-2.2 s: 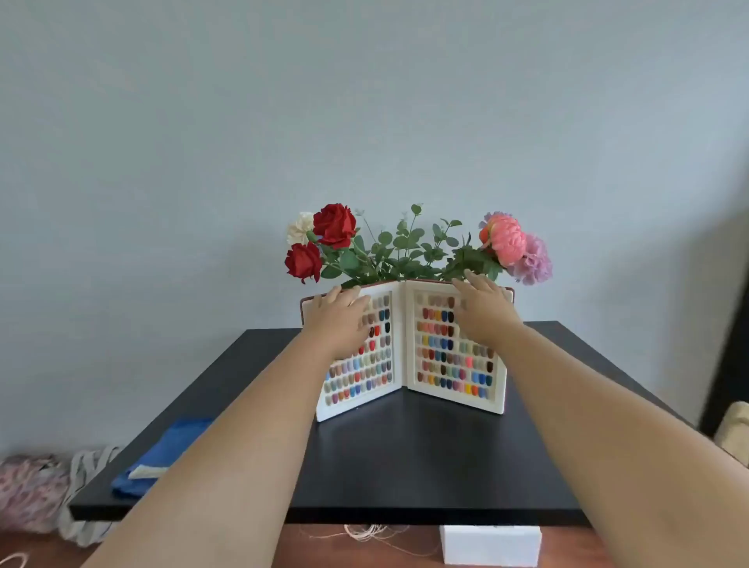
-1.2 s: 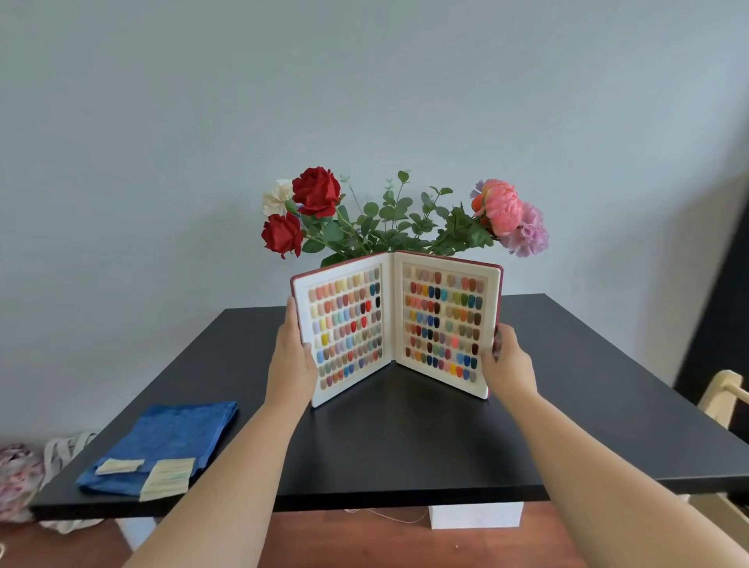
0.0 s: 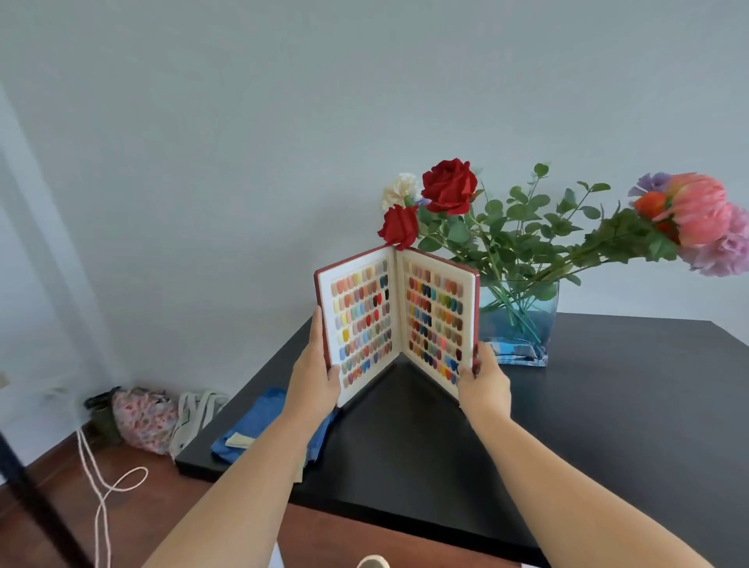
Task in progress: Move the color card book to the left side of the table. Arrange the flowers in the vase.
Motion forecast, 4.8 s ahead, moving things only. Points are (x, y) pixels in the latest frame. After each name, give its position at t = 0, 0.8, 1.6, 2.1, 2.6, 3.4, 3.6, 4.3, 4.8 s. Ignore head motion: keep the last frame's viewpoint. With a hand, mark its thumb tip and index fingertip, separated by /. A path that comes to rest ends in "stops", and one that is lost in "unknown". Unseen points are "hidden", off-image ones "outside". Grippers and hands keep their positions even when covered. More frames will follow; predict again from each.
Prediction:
nail color card book: (398, 316) (365, 284) (368, 272) stops
left hand: (341, 363)/(318, 304) (324, 318)/(306, 270) (331, 300)/(313, 261) (322, 300)/(302, 259) (322, 300)/(302, 261) (326, 306)/(319, 283) (358, 307)/(356, 285) (479, 278)/(472, 262) (496, 265)/(488, 257)
right hand: (460, 367)/(471, 344) (411, 323)/(418, 309) (408, 311)/(416, 297) (417, 305)/(420, 290) (417, 307)/(422, 293) (412, 312)/(428, 296) (428, 314)/(437, 299) (566, 308)/(566, 291) (571, 261)/(580, 262)

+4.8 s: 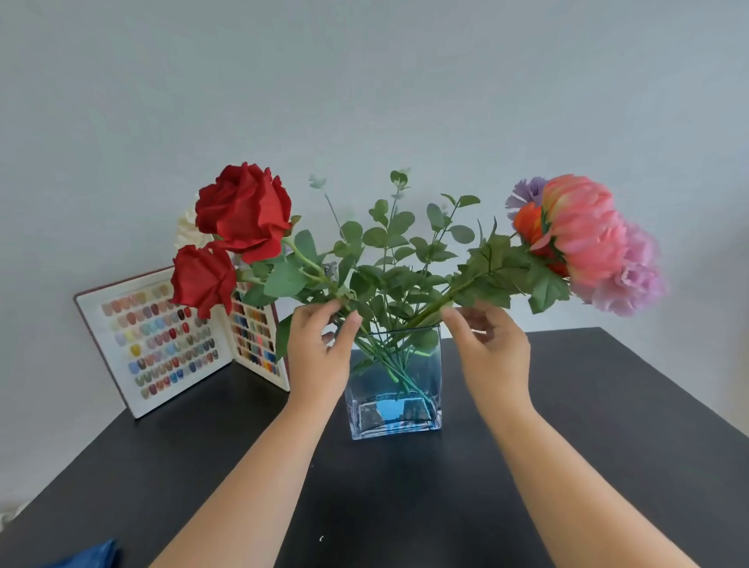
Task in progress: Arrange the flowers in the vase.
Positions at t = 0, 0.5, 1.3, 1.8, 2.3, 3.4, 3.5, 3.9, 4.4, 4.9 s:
bunch of artificial flowers: (404, 260) (397, 249) (397, 245) (403, 254) (405, 254) (392, 237) (392, 238) (393, 237) (388, 236) (381, 235)
left hand: (355, 316)/(347, 302) (348, 291)/(348, 297) (374, 283)/(369, 293) (385, 307)/(371, 316) (397, 295)/(390, 302) (391, 299)/(382, 295) (391, 302)/(381, 297) (400, 315)/(382, 300) (426, 319)/(366, 289) (402, 291)/(363, 281)
right hand: (445, 307)/(458, 305) (426, 268)/(440, 275) (397, 262)/(400, 263) (423, 288)/(417, 298) (469, 289)/(467, 297) (418, 267)/(419, 277) (420, 271)/(429, 287) (417, 276)/(422, 290) (425, 269)/(422, 282) (519, 276)/(512, 252)

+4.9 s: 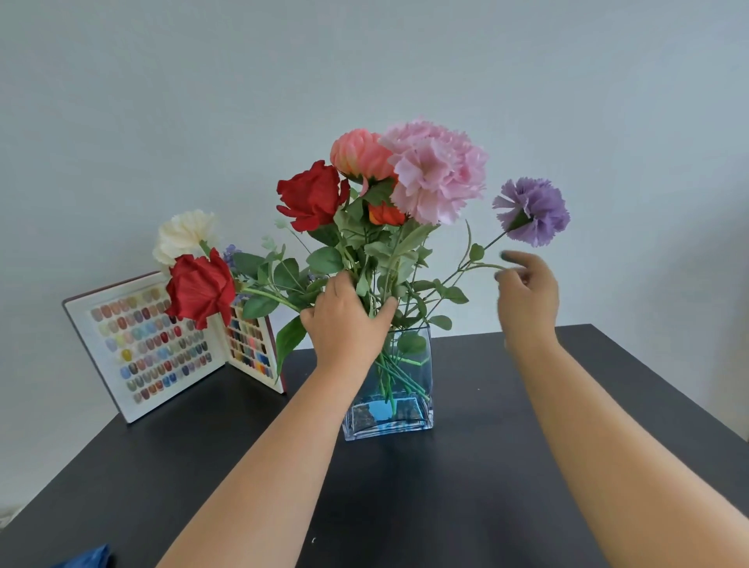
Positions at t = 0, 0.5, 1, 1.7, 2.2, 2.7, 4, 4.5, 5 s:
left hand: (391, 293)/(352, 284) (393, 290)/(350, 284) (392, 292)/(349, 287) (400, 311)/(359, 287) (386, 300)/(352, 288) (379, 302)/(348, 289) (373, 302)/(344, 287) (372, 301)/(338, 285) (378, 299)/(348, 290)
right hand: (507, 276)/(499, 253) (440, 269)/(467, 238) (426, 255)/(423, 241) (411, 289)/(423, 266) (449, 291)/(479, 278) (395, 286)/(408, 268) (389, 315)/(385, 299) (405, 318)/(406, 307) (403, 276)/(412, 277)

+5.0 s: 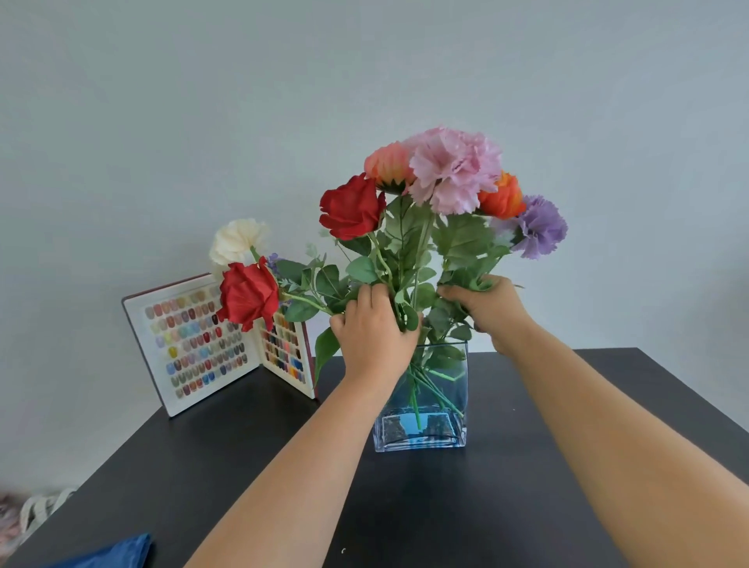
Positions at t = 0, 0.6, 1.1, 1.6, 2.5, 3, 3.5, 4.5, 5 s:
bunch of artificial flowers: (407, 244) (413, 252) (417, 253) (415, 257) (408, 259) (409, 253) (415, 252) (407, 257) (399, 257)
left hand: (416, 312)/(386, 301) (421, 308)/(387, 296) (432, 307)/(400, 304) (396, 307)/(380, 343) (311, 333)/(316, 337) (344, 260)/(340, 277) (389, 267)/(386, 274) (314, 320)/(319, 315) (322, 296)/(324, 297)
right hand: (442, 290)/(451, 291) (451, 301)/(452, 293) (461, 312)/(464, 310) (515, 299)/(569, 264) (357, 323)/(363, 306) (417, 264)/(418, 275) (419, 288)/(427, 296) (403, 306)/(412, 295) (381, 312)/(431, 263)

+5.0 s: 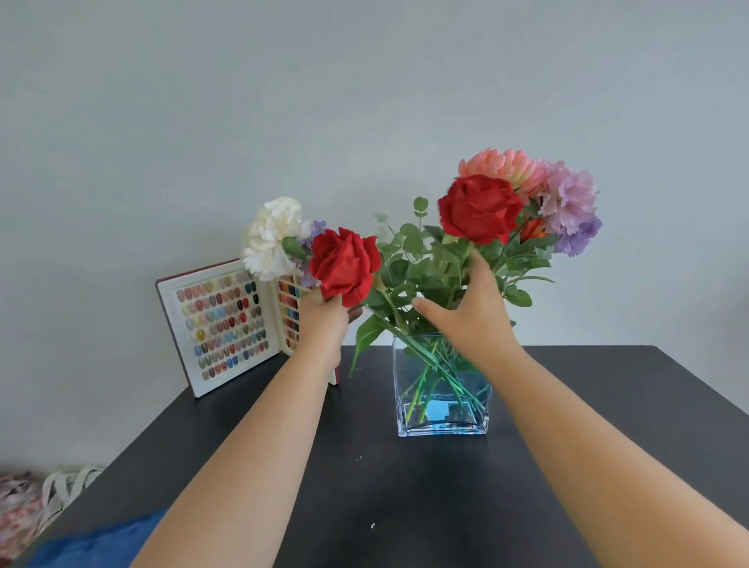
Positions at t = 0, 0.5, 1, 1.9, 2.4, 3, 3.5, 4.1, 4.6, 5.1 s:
bunch of artificial flowers: (433, 246) (443, 243) (451, 231) (452, 234) (447, 238) (451, 227) (454, 220) (456, 237) (449, 240) (449, 240)
left hand: (356, 282)/(357, 283) (381, 266)/(376, 291) (366, 231)/(367, 237) (377, 291)/(383, 280) (395, 312)/(407, 302) (418, 296)/(416, 304) (417, 287)/(406, 313) (398, 303)/(406, 313) (345, 355)/(345, 338) (137, 528)/(149, 487)
right hand: (416, 299)/(464, 252) (386, 308)/(409, 281) (420, 257)/(443, 279) (439, 308)/(443, 266) (474, 302)/(513, 282) (462, 285)/(467, 279) (470, 272)/(464, 278) (475, 306)/(481, 296) (515, 347)/(517, 325) (277, 457)/(252, 475)

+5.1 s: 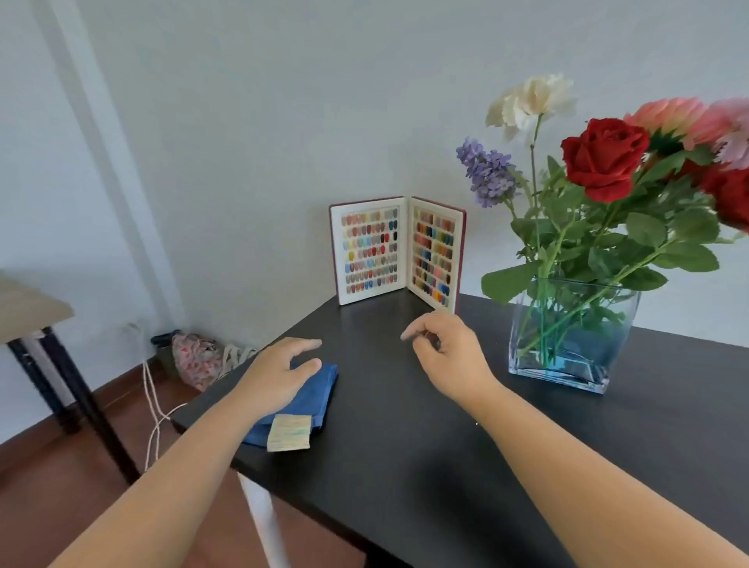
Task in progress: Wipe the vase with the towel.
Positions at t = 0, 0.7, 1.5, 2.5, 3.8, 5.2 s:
blue towel: (298, 406) (270, 396) (311, 374) (587, 299) (581, 355) (623, 331)
left hand: (318, 359)/(324, 339) (256, 396)/(247, 374) (299, 379)/(307, 360) (521, 321)/(522, 290) (540, 275)/(548, 267) (541, 292)/(532, 280)
right hand: (418, 337)/(402, 340) (281, 398)/(289, 368) (321, 376)/(318, 365) (623, 317)/(603, 288) (570, 378)/(549, 370) (644, 348)/(622, 325)

